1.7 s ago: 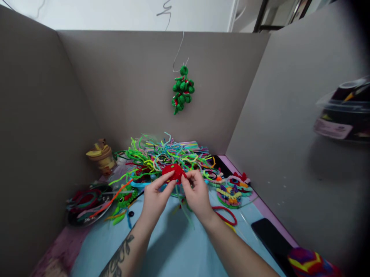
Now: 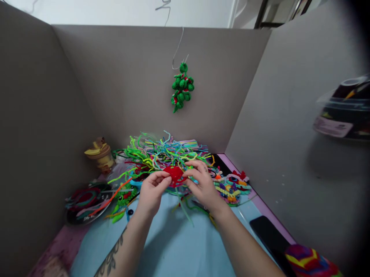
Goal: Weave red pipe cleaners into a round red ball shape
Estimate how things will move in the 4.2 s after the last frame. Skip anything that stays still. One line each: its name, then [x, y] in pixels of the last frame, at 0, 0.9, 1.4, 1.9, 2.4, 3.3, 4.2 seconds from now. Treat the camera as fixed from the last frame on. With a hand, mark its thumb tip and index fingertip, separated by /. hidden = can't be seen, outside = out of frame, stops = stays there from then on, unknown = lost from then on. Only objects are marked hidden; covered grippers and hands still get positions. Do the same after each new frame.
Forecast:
left hand: [171, 179]/[168, 175] [171, 178]/[168, 172] [174, 180]/[170, 176] [168, 176]/[163, 176] [170, 175]/[162, 169] [176, 179]/[166, 170] [168, 175]/[159, 169]

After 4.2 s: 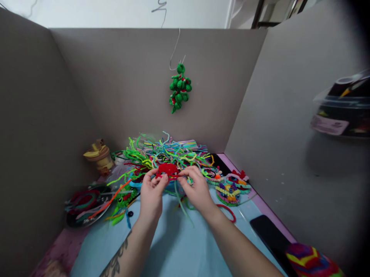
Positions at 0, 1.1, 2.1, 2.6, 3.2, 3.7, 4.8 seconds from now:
red woven pipe cleaner ball: [167, 171] [176, 172] [166, 187] [155, 199] [160, 209] [158, 207] hidden
long red pipe cleaner: hidden hidden hidden hidden [132, 167] [141, 153] [126, 202]
left hand: [167, 176]/[158, 170] [175, 181]/[169, 169] [168, 195]/[161, 185] [157, 207]/[157, 202] [161, 211]/[163, 207] [159, 209]/[161, 204] unknown
right hand: [180, 177]/[179, 177] [184, 175]/[183, 179] [171, 193]/[172, 194] [162, 200]/[164, 204] [138, 166]/[133, 168] [136, 147]/[138, 152] [131, 199]/[128, 204]

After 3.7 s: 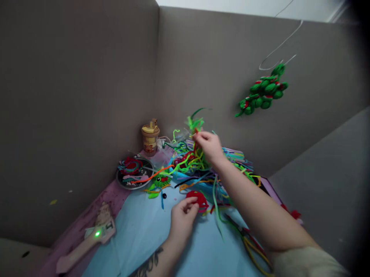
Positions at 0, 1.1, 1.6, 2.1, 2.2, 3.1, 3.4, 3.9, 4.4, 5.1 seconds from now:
red woven pipe cleaner ball: [197, 201] hidden [157, 172] [126, 173] [115, 173] [221, 211] [224, 224] [225, 225] [233, 231] [230, 230]
long red pipe cleaner: [195, 142] [173, 183] [175, 183] [160, 168] [155, 163] [270, 255] [278, 259] [276, 258] [279, 254] [274, 252]
right hand: [194, 135]/[191, 141] [177, 182]/[174, 185] [180, 180]/[178, 181] [184, 157]/[184, 155] [187, 155]/[184, 155] [244, 245]/[239, 237] [246, 240]/[242, 235] [235, 240]/[231, 235] [242, 238]/[238, 237] [236, 240]/[232, 239]

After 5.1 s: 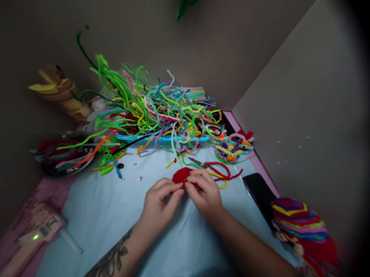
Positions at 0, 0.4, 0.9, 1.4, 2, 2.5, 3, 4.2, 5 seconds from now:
red woven pipe cleaner ball: [182, 177] [181, 178] [184, 183] [183, 184] [182, 184] [183, 188] [183, 187] [184, 182] [179, 184]
long red pipe cleaner: [219, 179] [216, 182] [217, 183] [217, 184] [218, 184] [220, 186] [221, 186] stops
left hand: [181, 190]/[186, 187] [182, 187]/[179, 190] [178, 189]/[181, 180] [176, 190]/[176, 188] [176, 190]/[176, 192] [180, 192]/[184, 182] [180, 192]/[184, 177] [185, 195]/[191, 182] [181, 191]/[184, 185]
right hand: [188, 182]/[184, 184] [186, 186]/[181, 189] [185, 185]/[181, 186] [182, 187]/[181, 184] [186, 183]/[183, 185] [186, 183]/[183, 188] [186, 183]/[184, 188] [190, 179]/[186, 183] [188, 188]/[182, 187]

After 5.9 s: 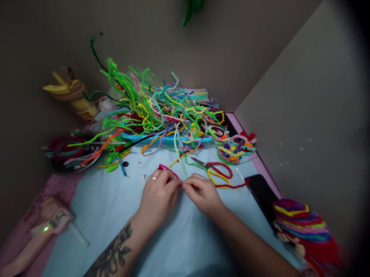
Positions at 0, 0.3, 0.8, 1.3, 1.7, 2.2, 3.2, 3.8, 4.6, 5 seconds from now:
red woven pipe cleaner ball: [167, 172] [168, 171] [167, 173] [165, 170] [166, 169] [163, 169] [188, 176] [163, 162] [170, 168] [169, 169]
long red pipe cleaner: [219, 186] [221, 186] [220, 186] [218, 184] [218, 185] [217, 185] [227, 196] [217, 193] [219, 186] [218, 186]
left hand: [177, 185]/[180, 184] [179, 186]/[182, 185] [175, 186]/[179, 186] [173, 185]/[177, 185] [173, 185]/[176, 184] [175, 186]/[178, 186] [202, 207]/[204, 205] [168, 172]/[169, 168] [168, 170]/[171, 167] [174, 174]/[174, 168]
right hand: [184, 184]/[184, 191] [186, 184]/[185, 192] [187, 185]/[184, 188] [187, 187]/[185, 192] [186, 189]/[181, 188] [185, 186]/[182, 191] [200, 167]/[199, 171] [176, 178]/[174, 181] [181, 171]/[183, 173] [180, 173]/[182, 177]

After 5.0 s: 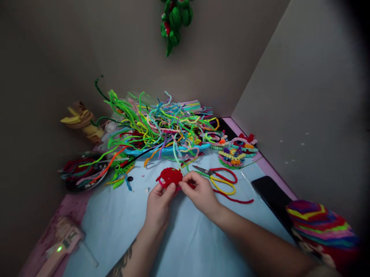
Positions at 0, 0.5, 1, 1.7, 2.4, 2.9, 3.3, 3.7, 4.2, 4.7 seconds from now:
red woven pipe cleaner ball: [170, 179] [150, 174] [128, 172] [159, 177] [167, 179] [168, 178] [164, 177] [169, 180] stops
long red pipe cleaner: [220, 192] [183, 180] [174, 178] [198, 158] [195, 165] [197, 163] [195, 163] [194, 168] [189, 173] [191, 174]
left hand: [175, 183]/[175, 178] [153, 175]/[152, 171] [130, 172]/[128, 174] [159, 179]/[160, 174] [166, 183]/[168, 176] [169, 183]/[170, 177] [166, 183]/[166, 174] [169, 184]/[171, 177] [169, 183]/[169, 176] [173, 185]/[172, 182]
right hand: [181, 182]/[184, 186] [183, 183]/[177, 176] [188, 178]/[187, 179] [193, 171]/[196, 170] [189, 174]/[192, 177] [190, 171]/[193, 173] [189, 172]/[192, 174] [187, 178]/[191, 180] [181, 183]/[188, 187] [172, 202]/[177, 209]

